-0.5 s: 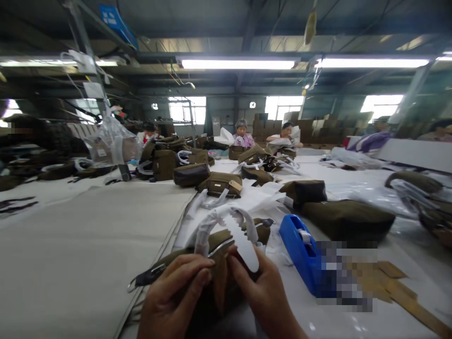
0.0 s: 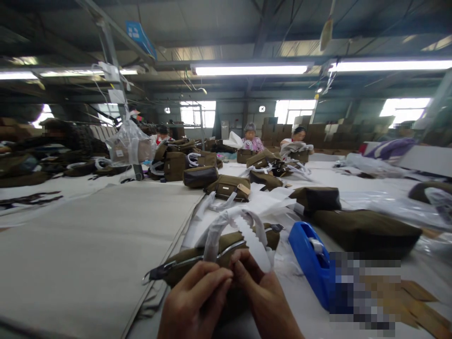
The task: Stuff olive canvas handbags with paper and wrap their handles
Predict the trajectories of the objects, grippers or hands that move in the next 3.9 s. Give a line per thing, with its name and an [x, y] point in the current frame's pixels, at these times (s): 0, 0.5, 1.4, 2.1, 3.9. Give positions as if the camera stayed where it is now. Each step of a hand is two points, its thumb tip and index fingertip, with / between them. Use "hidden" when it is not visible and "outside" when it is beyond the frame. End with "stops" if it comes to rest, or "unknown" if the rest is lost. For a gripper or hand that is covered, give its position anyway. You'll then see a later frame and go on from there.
olive handbag with white serrated handle tie: [215, 264] [217, 261] [216, 263] [217, 264] [231, 258]
brown paper hang tag: [230, 281] [225, 293] [222, 295] hidden hidden
left hand: [225, 285]/[237, 279] [218, 276]/[224, 276] [217, 276]/[222, 278] [220, 276]/[223, 276] [188, 245]/[181, 229]
right hand: [233, 261]/[231, 269] [230, 267]/[231, 276] [227, 272]/[228, 278] [229, 274]/[229, 273] [269, 237]/[270, 219]

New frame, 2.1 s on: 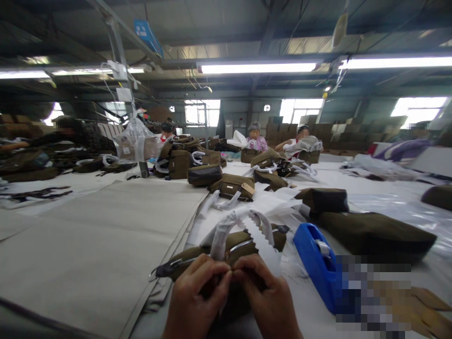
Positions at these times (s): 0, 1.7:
olive handbag with white serrated handle tie: [222, 262] [236, 255]
left hand: [226, 274]/[230, 275] [193, 242]/[187, 226]
right hand: [236, 273]/[236, 272] [275, 237]/[276, 219]

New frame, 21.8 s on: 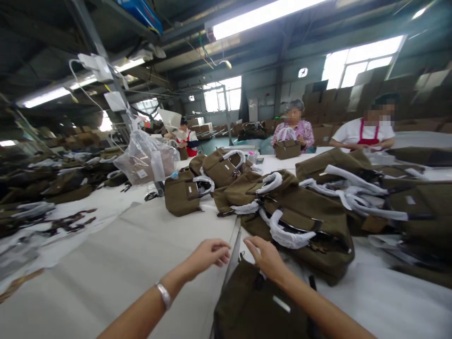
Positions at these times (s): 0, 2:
olive handbag with wrapped handles: [184, 195] [251, 170]
left hand: [231, 248]/[231, 251] [267, 195]/[273, 190]

